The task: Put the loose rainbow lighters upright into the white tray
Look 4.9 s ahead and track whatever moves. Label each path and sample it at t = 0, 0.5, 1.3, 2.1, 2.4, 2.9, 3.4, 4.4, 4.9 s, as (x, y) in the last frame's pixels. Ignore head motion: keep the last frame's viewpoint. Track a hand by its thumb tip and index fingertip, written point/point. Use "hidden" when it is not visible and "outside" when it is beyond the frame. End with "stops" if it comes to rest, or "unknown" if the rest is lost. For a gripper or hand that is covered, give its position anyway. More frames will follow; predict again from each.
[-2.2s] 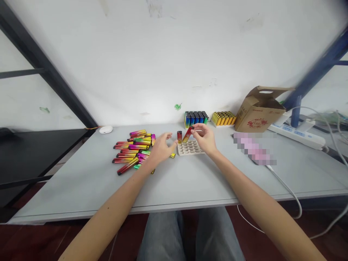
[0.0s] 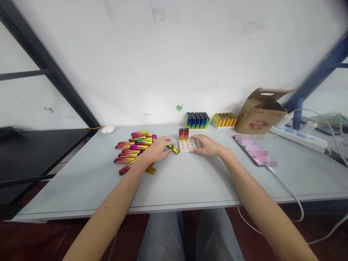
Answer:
red and gold lighter: hidden hidden hidden (153, 136) (153, 136) (158, 131) (176, 139) (200, 133) (202, 133)
left hand: (171, 150)/(175, 147) (156, 137)/(156, 132) (147, 137)/(147, 135) (153, 139)/(154, 137) (153, 139)/(153, 137) (158, 133)/(160, 129) (180, 141)/(176, 139) (171, 132)/(177, 134) (172, 133)/(178, 137)
right hand: (191, 152)/(190, 139) (190, 151)/(190, 138) (190, 151)/(190, 138) (190, 151)/(190, 138) (190, 151)/(190, 138) (190, 150)/(190, 137) (188, 142)/(184, 134) (197, 135)/(194, 133) (209, 120)/(191, 128)

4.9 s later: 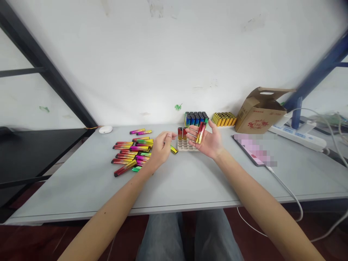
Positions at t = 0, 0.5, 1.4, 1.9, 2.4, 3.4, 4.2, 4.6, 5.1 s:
red and gold lighter: (201, 133) (201, 133) (187, 138) (176, 140) (174, 143) (175, 145) (176, 142) (179, 142) (180, 144)
left hand: (171, 133)/(177, 137) (171, 134)/(178, 139) (187, 146)/(188, 141) (183, 141)/(182, 145) (172, 132)/(176, 144) (174, 137)/(175, 145) (176, 137)/(180, 141) (183, 138)/(187, 141) (187, 145)/(189, 145)
right hand: (208, 120)/(189, 128) (207, 121)/(190, 127) (188, 136)/(183, 134) (206, 119)/(193, 123) (207, 119)/(195, 127) (206, 120)/(194, 129) (207, 120)/(194, 128) (203, 122)/(191, 127) (184, 138)/(182, 136)

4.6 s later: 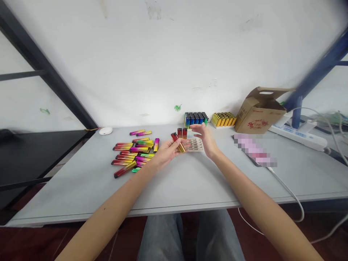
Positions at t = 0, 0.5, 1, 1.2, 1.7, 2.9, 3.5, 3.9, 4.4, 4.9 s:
red and gold lighter: (178, 143) (179, 145) (193, 131) (192, 132) (190, 134) stops
red and gold lighter: hidden hidden hidden hidden hidden hidden (153, 138) (158, 132) (175, 143) (178, 137)
left hand: (182, 139)/(186, 142) (187, 145)/(189, 145) (182, 144)/(182, 136) (182, 151)/(184, 147) (183, 154)/(186, 153) (155, 137)/(154, 136) (154, 140)/(156, 138) (159, 135)/(162, 133) (180, 146)/(178, 134) (177, 138)/(177, 136)
right hand: (202, 122)/(191, 128) (183, 139)/(181, 136) (198, 126)/(200, 123) (196, 128)/(198, 126) (194, 131)/(194, 128) (191, 137)/(191, 130) (191, 137)/(190, 131) (197, 130)/(200, 119) (185, 144)/(182, 140) (186, 140)/(184, 135)

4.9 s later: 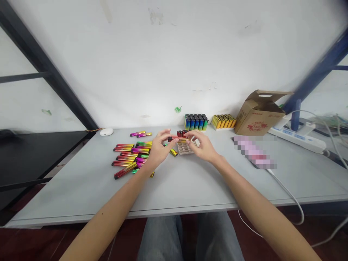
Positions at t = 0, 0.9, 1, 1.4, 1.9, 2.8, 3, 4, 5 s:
red and gold lighter: (178, 138) (201, 134) (202, 135) (202, 135) (204, 135) (201, 136) (199, 137) (198, 138) (195, 140)
left hand: (177, 140)/(177, 137) (168, 134)/(175, 134) (168, 134)/(175, 134) (169, 135)/(176, 138) (171, 135)/(177, 142) (173, 137)/(180, 145) stops
right hand: (187, 142)/(184, 137) (194, 131)/(192, 133) (196, 132)/(195, 133) (205, 124)/(200, 134) (205, 125)/(207, 139) (200, 128)/(203, 139) (198, 130)/(201, 139) (198, 131)/(200, 140) (194, 133)/(196, 143)

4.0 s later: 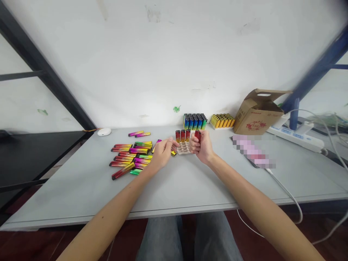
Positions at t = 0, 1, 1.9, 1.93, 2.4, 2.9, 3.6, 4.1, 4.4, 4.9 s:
red and gold lighter: (197, 138) (194, 139) (190, 140) (190, 140) (203, 129) (195, 135) stops
left hand: (172, 138)/(179, 147) (173, 138)/(179, 147) (169, 135)/(175, 147) (169, 135)/(175, 147) (177, 145)/(180, 150) (181, 154)/(184, 154) (181, 154)/(183, 155) (181, 154)/(183, 155) (180, 152)/(182, 154) (148, 139)/(140, 139)
right hand: (197, 130)/(199, 140) (194, 132)/(195, 142) (191, 136)/(186, 136) (192, 135)/(186, 135) (204, 122)/(199, 122) (192, 136)/(192, 131) (192, 134)/(193, 134) (192, 138)/(191, 136) (192, 141)/(190, 138) (192, 141)/(190, 137)

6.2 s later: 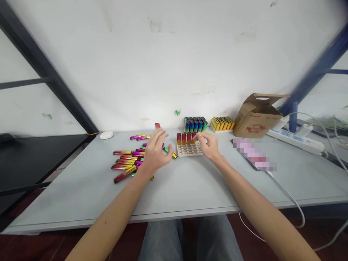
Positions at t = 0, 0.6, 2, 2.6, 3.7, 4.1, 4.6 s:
red and gold lighter: (158, 128) (188, 138) (199, 138) (198, 139) (197, 140) (198, 140) (200, 136)
left hand: (168, 145)/(169, 136) (189, 169)/(195, 162) (181, 155)/(184, 157) (181, 154)/(183, 158) stops
right hand: (198, 133)/(192, 140) (192, 131)/(183, 137) (202, 125)/(199, 141) (196, 131)/(201, 143) (196, 131)/(199, 143) (200, 129)/(200, 142) (206, 128)/(196, 128)

